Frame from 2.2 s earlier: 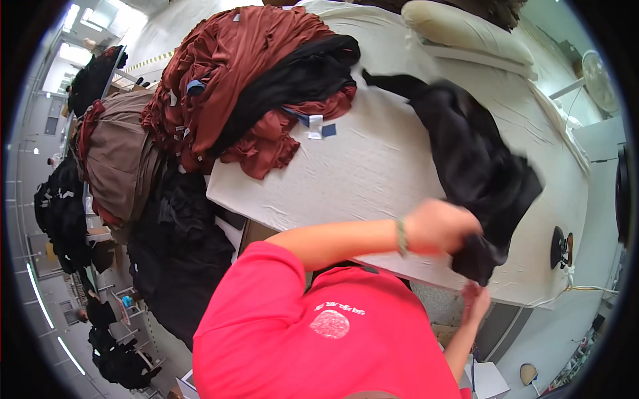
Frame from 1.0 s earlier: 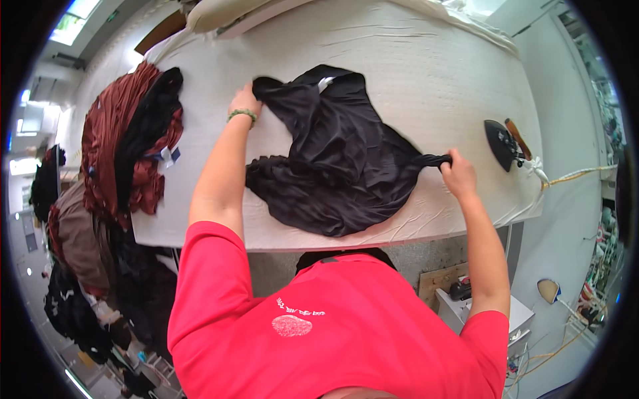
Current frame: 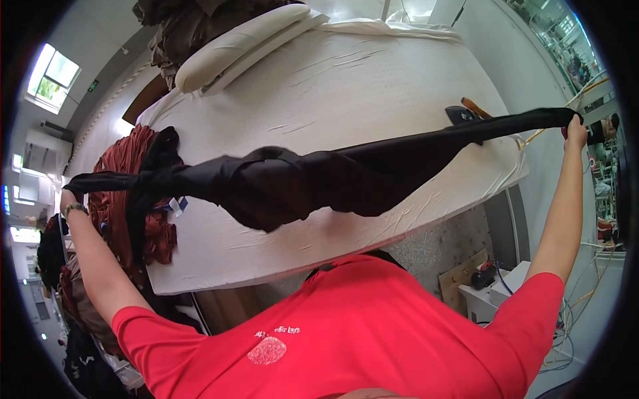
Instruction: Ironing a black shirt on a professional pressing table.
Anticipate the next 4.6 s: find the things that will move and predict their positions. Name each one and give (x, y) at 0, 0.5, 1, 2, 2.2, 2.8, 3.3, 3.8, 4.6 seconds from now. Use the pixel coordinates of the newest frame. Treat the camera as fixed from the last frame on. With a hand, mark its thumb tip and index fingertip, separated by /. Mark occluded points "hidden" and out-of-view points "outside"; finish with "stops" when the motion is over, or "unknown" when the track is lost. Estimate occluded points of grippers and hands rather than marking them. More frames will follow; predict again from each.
black long-sleeved shirt: (295, 182) (271, 145) (308, 166) (344, 146) (336, 154) (332, 151) (258, 100) (291, 148) (315, 154)
left hand: (65, 180)/(72, 179) (59, 189)/(64, 193) (288, 201)/(288, 197) (298, 167)/(299, 175) (276, 192)/(280, 197) (322, 200)/(320, 201) (109, 83)/(115, 87) (261, 225)/(263, 233) (217, 210)/(223, 211)
right hand: (573, 110)/(570, 117) (573, 126)/(568, 131) (505, 161)/(502, 162) (485, 141)/(480, 143) (476, 148)/(469, 146) (504, 154)/(498, 156) (484, 54)/(482, 48) (452, 159)/(452, 154) (457, 115)/(455, 111)

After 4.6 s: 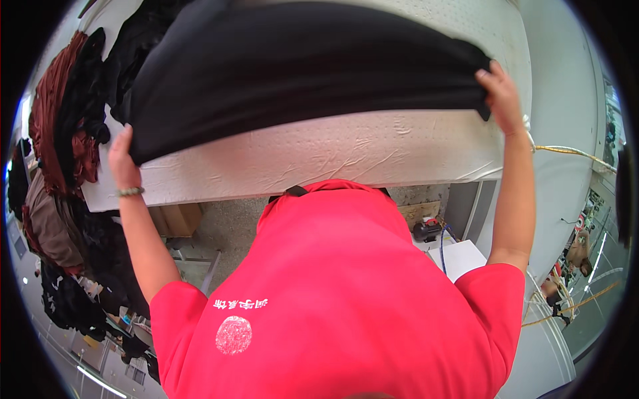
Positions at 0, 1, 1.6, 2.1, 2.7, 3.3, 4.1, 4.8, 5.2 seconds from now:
black long-sleeved shirt: (235, 65) (240, 77) (246, 71) (267, 39) (258, 32) (244, 36) (281, 80) (284, 98) (275, 104)
steam iron with wooden handle: (485, 88) (485, 88) (485, 88) (485, 88) (485, 88) (485, 88) (485, 88) (485, 88) (427, 74)
left hand: (124, 131)/(132, 129) (173, 146)/(174, 161) (190, 157)/(180, 158) (286, 93)/(287, 84) (283, 86)/(281, 81) (291, 75)/(281, 74) (444, 131)/(449, 112) (451, 128)/(449, 114) (453, 130)/(449, 117)
right hand: (478, 77)/(476, 69) (464, 118)/(465, 106) (453, 135)/(452, 130) (448, 124)/(451, 123) (447, 121)/(450, 120) (451, 106)/(455, 109) (452, 104)/(454, 106) (493, 86)/(500, 73) (440, 70)/(438, 51)

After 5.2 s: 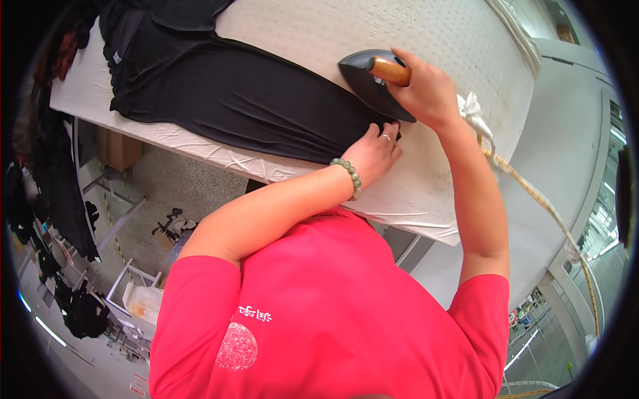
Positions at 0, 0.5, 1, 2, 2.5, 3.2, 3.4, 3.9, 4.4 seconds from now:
black long-sleeved shirt: (185, 55) (165, 38) (179, 60) (186, 51) (186, 37) hidden outside (224, 27) (212, 48)
steam iron with wooden handle: (377, 82) (374, 93) (297, 62) (344, 102) (431, 94) (444, 96) stops
left hand: (385, 157)/(388, 141) (230, 36)/(232, 29) (227, 20)/(227, 14) (118, 96)/(123, 94) (108, 90)/(113, 87) unknown
right hand: (389, 77)/(398, 57) (385, 100)/(384, 77) (306, 60)/(319, 43) (356, 104)/(374, 91) (440, 87)/(454, 94) (605, 115)/(594, 96) (513, 139)/(516, 152) (419, 172)/(421, 183) (428, 180)/(434, 182)

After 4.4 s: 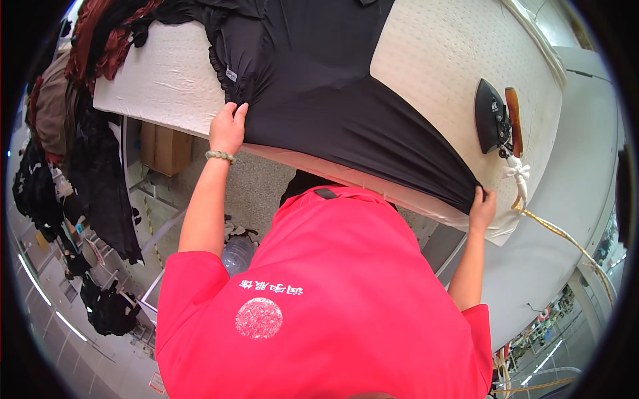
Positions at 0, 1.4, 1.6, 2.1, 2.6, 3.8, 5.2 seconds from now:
black long-sleeved shirt: (315, 65) (269, 76) (283, 63) (309, 73) (293, 49) (336, 59) (340, 51)
steam iron with wooden handle: (496, 118) (366, 90) (323, 103) (455, 161) (505, 140) stops
left hand: (245, 103)/(237, 112) (240, 115)/(239, 124) (238, 115)/(236, 123) (226, 113)/(226, 124) (233, 112)/(225, 115) (242, 119)/(232, 112) (383, 104)/(386, 97)
right hand: (480, 188)/(485, 189) (360, 89)/(378, 82) (332, 124)/(346, 100) (461, 159)/(475, 158) (518, 142)/(525, 144) (470, 197)/(468, 186) (484, 185)/(489, 180)

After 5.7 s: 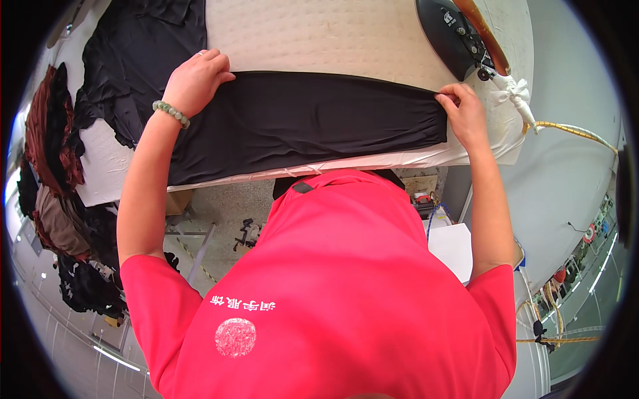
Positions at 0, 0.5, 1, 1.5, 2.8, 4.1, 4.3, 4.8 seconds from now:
black long-sleeved shirt: (160, 70) (170, 81) (179, 86) (180, 92) (173, 110) (163, 142) (128, 186) (131, 62)
steam iron with wooden handle: (455, 35) (455, 35) (455, 35) (453, 36) (283, 4) (432, 22) stops
left hand: (231, 75)/(222, 72) (281, 90)/(286, 77) (352, 129)/(364, 107) (407, 133)/(419, 101) (164, 183)/(165, 182) (280, 344)/(274, 324) (215, 331)/(212, 311) (45, 132)/(47, 134)
right hand: (439, 96)/(443, 94) (378, 110)/(374, 83) (412, 112)/(420, 79) (460, 47)/(484, 20) outside (163, 142)/(145, 123) (134, 117)/(123, 95) unknown

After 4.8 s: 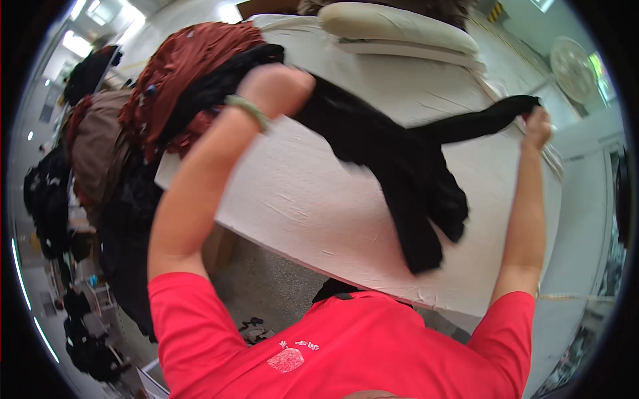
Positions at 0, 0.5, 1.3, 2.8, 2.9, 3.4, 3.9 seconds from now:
black long-sleeved shirt: (404, 165) (351, 133) (335, 158) (386, 170) (388, 171) (394, 183) (388, 190)
left hand: (298, 93)/(293, 97) (264, 136)/(266, 127) (267, 170)/(273, 173) (297, 200)/(293, 207) (310, 204)/(305, 207) (288, 197)/(283, 198) (294, 212)/(290, 217)
right hand: (529, 109)/(525, 111) (510, 278)/(511, 272) (499, 272)/(496, 273) (480, 275)/(484, 269) (475, 272)/(478, 263) (493, 277)/(496, 266) (492, 275)/(485, 273)

